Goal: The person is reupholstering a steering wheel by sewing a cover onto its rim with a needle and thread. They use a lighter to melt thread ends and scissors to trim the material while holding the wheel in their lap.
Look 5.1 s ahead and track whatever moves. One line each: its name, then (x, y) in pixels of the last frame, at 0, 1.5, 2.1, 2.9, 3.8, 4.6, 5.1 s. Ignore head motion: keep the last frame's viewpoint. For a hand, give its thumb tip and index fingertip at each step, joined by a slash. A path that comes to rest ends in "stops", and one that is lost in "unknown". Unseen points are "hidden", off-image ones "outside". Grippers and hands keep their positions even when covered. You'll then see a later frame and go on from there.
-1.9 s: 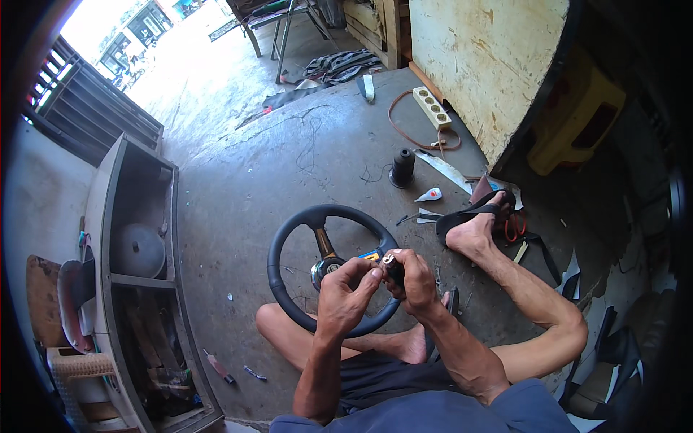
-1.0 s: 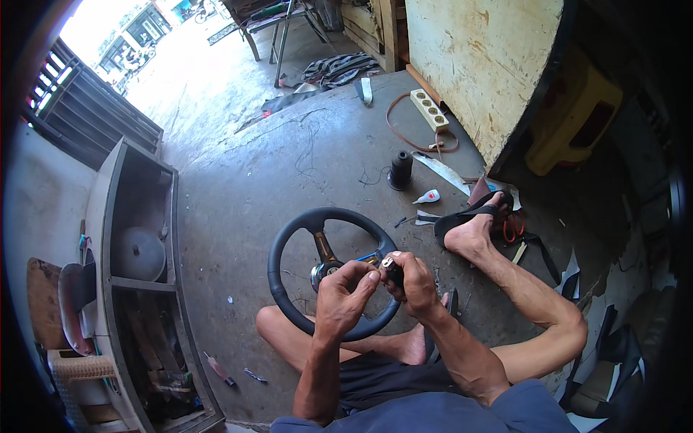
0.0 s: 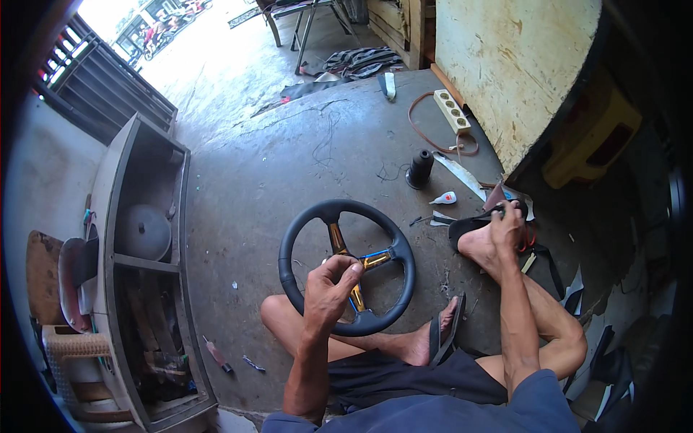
green lighter: (509, 207) (521, 253) stops
length of black thread: (360, 264) (380, 268) (378, 269) (374, 271) (372, 274) (370, 280) (369, 283)
sewing needle: hidden (378, 268) (377, 269) (372, 269) (369, 272) (365, 275) (368, 280)
left hand: (358, 264)/(359, 266) (377, 272)/(376, 261) (373, 269)/(371, 265) (371, 267)/(368, 266) (371, 276)/(365, 278) stops
right hand: (495, 212)/(504, 201) (387, 272)/(385, 267) (386, 274)/(386, 268) (384, 276)/(386, 272) (384, 280)/(386, 276) (381, 288)/(383, 283) (380, 292)/(380, 278)

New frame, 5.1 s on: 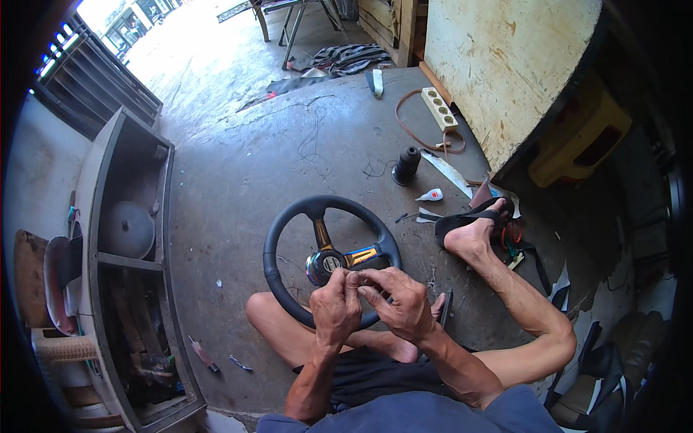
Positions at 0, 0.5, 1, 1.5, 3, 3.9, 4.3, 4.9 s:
length of black thread: (355, 280) (360, 264) (389, 258) (302, 251) (313, 147) (270, 197) (315, 170) (320, 188)
sewing needle: (354, 277) hidden hidden hidden (375, 129) (277, 141) (352, 143) (379, 182)
left hand: (353, 273)/(351, 281) (353, 261)/(358, 263) (359, 259)/(360, 254) (298, 193)/(309, 209) (106, 304)/(107, 303) (127, 343)/(128, 341) (156, 277)/(153, 274) (291, 155)/(293, 154)
right hand: (366, 290)/(366, 275) (365, 276)/(365, 268) (423, 257)/(428, 254) (315, 321)/(302, 317) (382, 124)/(381, 130) (279, 144)/(281, 139) (356, 143)/(357, 144) (488, 245)/(482, 245)

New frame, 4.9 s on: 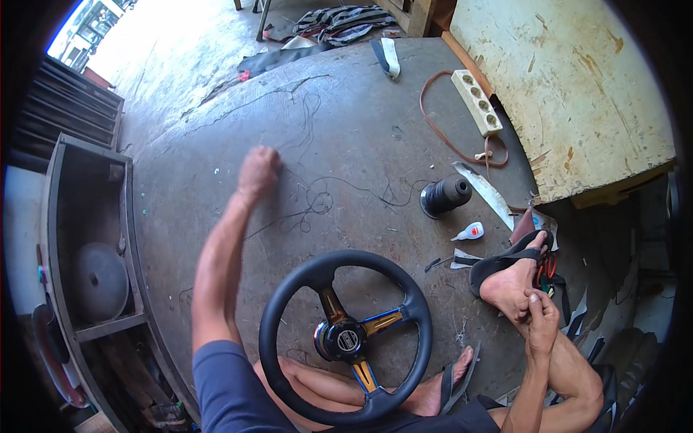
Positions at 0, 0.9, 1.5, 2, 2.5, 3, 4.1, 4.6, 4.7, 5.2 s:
black thread spool: (444, 196) (444, 196) (444, 196) (442, 197) (509, 256) (528, 269) (542, 331) stops
length of black thread: (314, 199) (308, 237) (314, 238) (308, 240) (312, 240) (318, 241) (338, 339) (321, 233) (324, 239) (354, 282)
sewing needle: (411, 225) (438, 270) hidden hidden hidden hidden hidden hidden hidden hidden
left hand: (272, 160)/(274, 158) (327, 408)/(331, 399) (405, 395)/(409, 390) (410, 378)/(414, 372) (412, 279)/(393, 226) (420, 261)/(424, 265) unknown
right hand: (529, 297)/(522, 294) (448, 254)/(450, 251) (441, 260)/(445, 256) (447, 194)/(468, 177) (514, 271)/(529, 233) (529, 266)/(534, 246) (459, 252)/(453, 242) (428, 253)/(428, 248) (433, 256)/(431, 248) (472, 334)/(481, 308)

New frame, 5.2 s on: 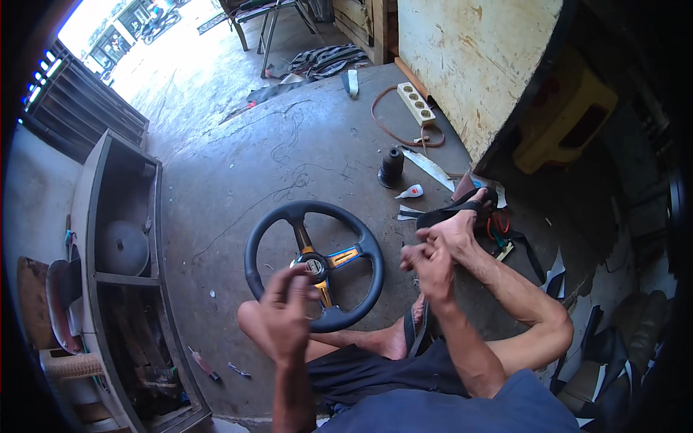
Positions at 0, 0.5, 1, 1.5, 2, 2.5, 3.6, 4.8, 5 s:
length of black thread: (298, 179) (298, 180) (294, 182) (289, 184) (295, 184) (294, 183) (308, 174) (394, 282) (393, 280)
left hand: (303, 281)/(304, 266) (367, 306)/(371, 298) (375, 316)/(381, 315) (335, 294)/(348, 290) (314, 294)/(328, 288) (308, 283)/(321, 277) (382, 289)/(387, 286) (392, 286)/(391, 280) (391, 286)/(389, 280)
right hand: (406, 250)/(415, 234) (390, 290)/(384, 286) (384, 302)/(366, 275) (380, 312)/(378, 291) (364, 319)/(362, 295) (384, 300)/(386, 295) (490, 396)/(478, 406) (404, 283)/(404, 277) (403, 283)/(404, 277)

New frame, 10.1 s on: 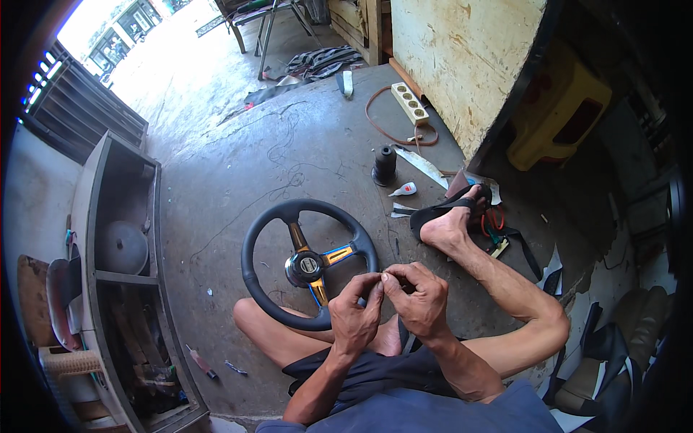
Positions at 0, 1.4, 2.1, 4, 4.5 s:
length of black thread: (381, 277) (380, 278) (381, 278) (382, 278) (364, 278)

